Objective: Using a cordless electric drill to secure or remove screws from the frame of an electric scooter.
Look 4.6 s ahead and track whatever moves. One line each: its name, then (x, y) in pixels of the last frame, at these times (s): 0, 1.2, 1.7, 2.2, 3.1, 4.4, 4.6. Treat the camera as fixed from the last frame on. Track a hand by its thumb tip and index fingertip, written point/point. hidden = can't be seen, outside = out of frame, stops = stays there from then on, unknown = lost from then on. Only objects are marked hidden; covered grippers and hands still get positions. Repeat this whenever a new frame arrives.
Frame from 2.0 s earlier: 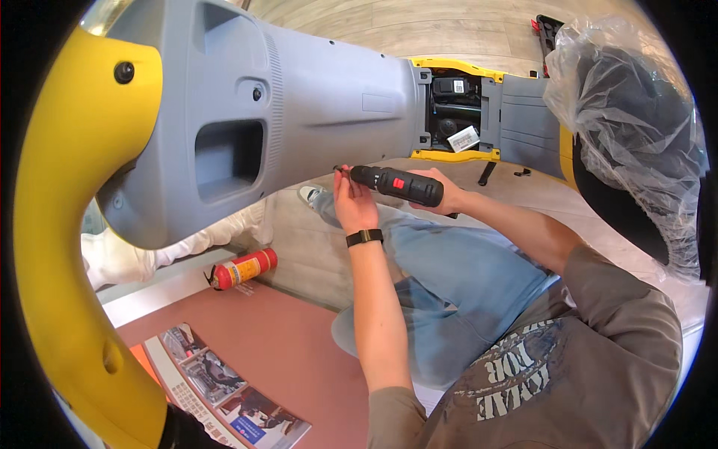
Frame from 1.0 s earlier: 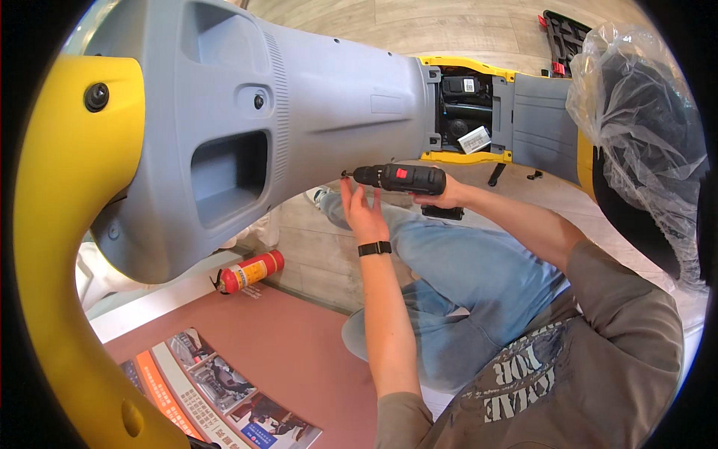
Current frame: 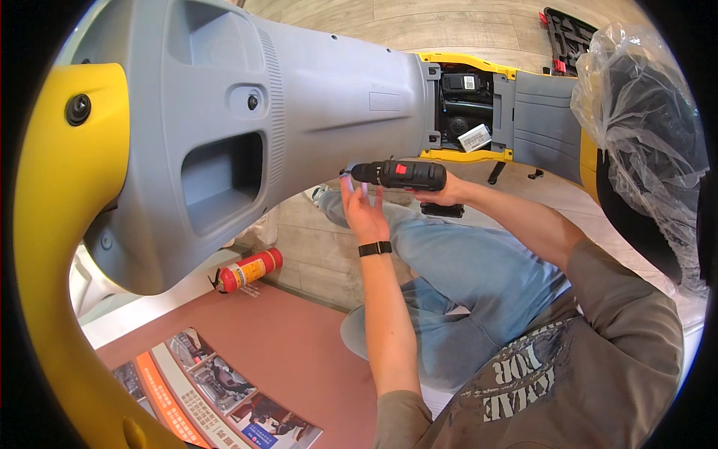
left hand: (359, 190)/(343, 171) (342, 175)/(340, 174) stops
right hand: (415, 200)/(404, 175) (420, 197)/(405, 192) stops

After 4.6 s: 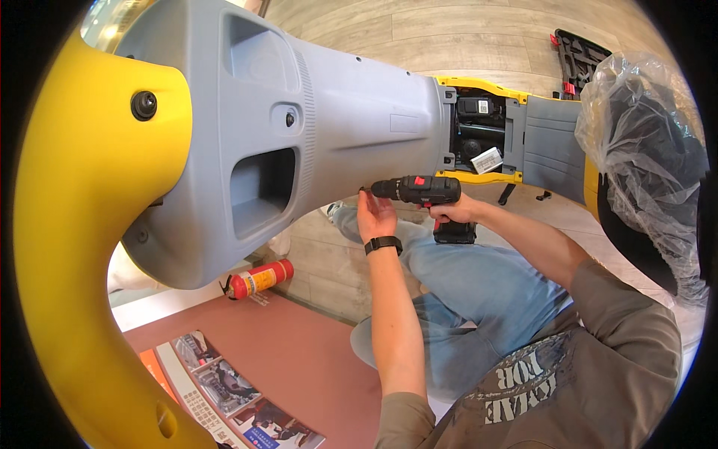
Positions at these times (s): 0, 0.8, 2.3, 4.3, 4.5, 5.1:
black cordless drill: (430, 195) (427, 199) (426, 203) (522, 288) (520, 288) (453, 301)
small black screw: (362, 189) (363, 188) (362, 190) (408, 295) (403, 297) (244, 305)
left hand: (360, 192)/(363, 189) (359, 192)/(364, 188) (356, 193)/(361, 187) (408, 301)/(408, 300) (396, 309)/(403, 296) (241, 297)/(207, 293)
right hand: (431, 215)/(419, 210) (430, 222)/(420, 214) (429, 223)/(419, 213) (515, 305)/(508, 287) (510, 294)/(501, 284) (462, 335)/(448, 321)

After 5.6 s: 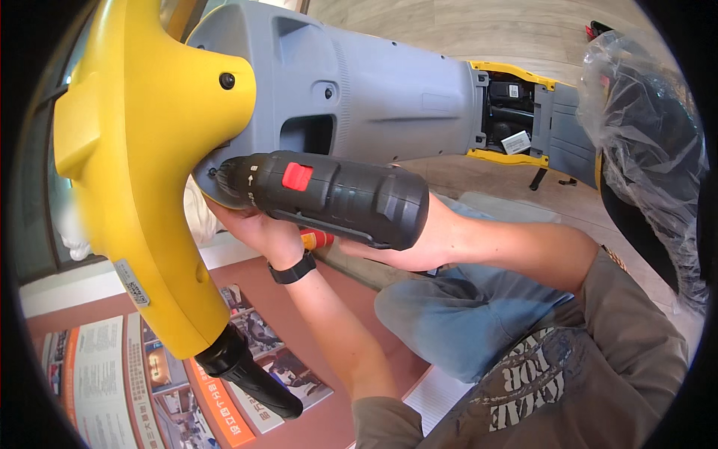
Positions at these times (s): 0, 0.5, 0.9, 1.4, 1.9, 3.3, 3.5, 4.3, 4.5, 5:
black cordless drill: (331, 199) (312, 201) (310, 202) (316, 202) (344, 203) (535, 291) (538, 310) (510, 322) (499, 281) (482, 218)
small black screw: hidden hidden hidden hidden hidden (389, 265) (391, 294) (351, 321) (357, 263) (388, 199)
left hand: (270, 168)/(208, 164) (225, 185)/(210, 165) (226, 182)/(213, 163) (229, 183)/(217, 163) (231, 188)/(201, 174) (390, 276)/(379, 247) (389, 305)/(383, 285) (344, 330)/(345, 318) (348, 274)/(351, 261) (383, 206)/(384, 198)
right hand: (340, 247)/(342, 219) (324, 246)/(317, 218) (322, 242)/(317, 216) (329, 248)/(325, 215) (356, 251)/(344, 209) (523, 300)/(516, 276) (531, 321)/(524, 297) (511, 333)/(495, 304) (501, 286)/(486, 263) (487, 218)/(476, 206)

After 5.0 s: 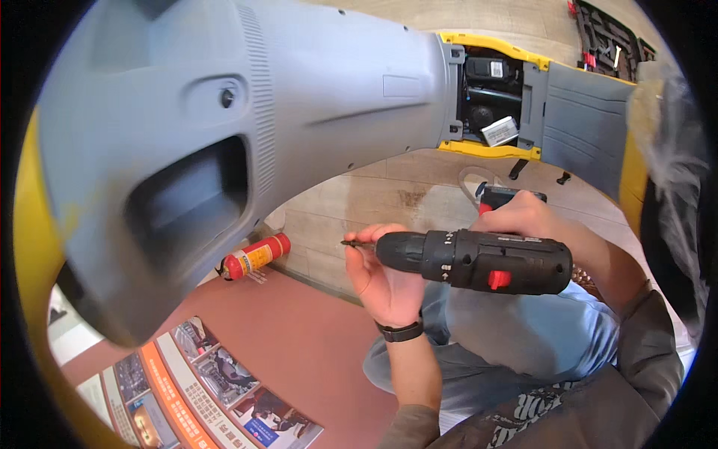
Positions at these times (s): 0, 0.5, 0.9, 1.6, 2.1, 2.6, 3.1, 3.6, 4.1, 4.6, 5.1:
black cordless drill: (485, 258) (458, 201) (434, 202) (419, 217) (418, 205) (417, 210) (417, 210) (417, 207) stops
small black screw: (350, 242) (371, 177) (351, 168) (332, 172) (322, 182) (339, 173) (343, 173) (343, 172) (345, 169) (344, 170) hidden
left hand: (343, 254)/(343, 240) (366, 184)/(375, 178) (351, 176)/(359, 169) (327, 179)/(339, 173) (324, 183)/(334, 190) (336, 171)/(342, 171) (338, 174)/(345, 175) (344, 171)/(349, 170) (345, 170)/(350, 168) (345, 173)/(350, 169) (340, 180)/(344, 175)
right hand: (492, 258)/(476, 241) (462, 198)/(455, 190) (442, 188)/(434, 179) (430, 204)/(417, 196) (430, 198)/(418, 187) (427, 202)/(415, 191) (427, 203)/(417, 192) (428, 201)/(421, 190) (428, 197)/(420, 185) (425, 194)/(417, 184) (431, 196)/(421, 184)

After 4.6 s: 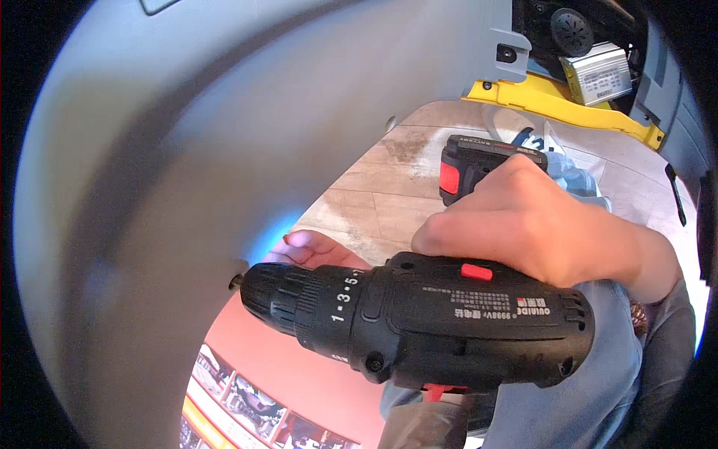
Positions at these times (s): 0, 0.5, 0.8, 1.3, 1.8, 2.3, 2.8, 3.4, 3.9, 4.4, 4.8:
black cordless drill: (438, 317) (443, 299) (519, 268) (592, 272) (651, 287) (658, 266) hidden hidden (659, 216) (651, 237) outside
left hand: (248, 265)/(257, 238) (250, 267)/(254, 241) (255, 273)/(250, 231) (246, 331)/(250, 257) (304, 417)/(334, 416) (332, 316)/(366, 309) (443, 336)/(431, 310) (412, 349)/(413, 325) (421, 334)/(419, 308) (494, 424)/(491, 420) outside
right hand: (460, 285)/(436, 247) (472, 267)/(447, 236) (529, 265)/(516, 231) (590, 306)/(597, 275) (641, 317)/(654, 291) (653, 287)/(665, 263) (670, 224)/(674, 207) (667, 226)/(671, 210) (648, 220)/(650, 203) (648, 251)/(656, 230) outside

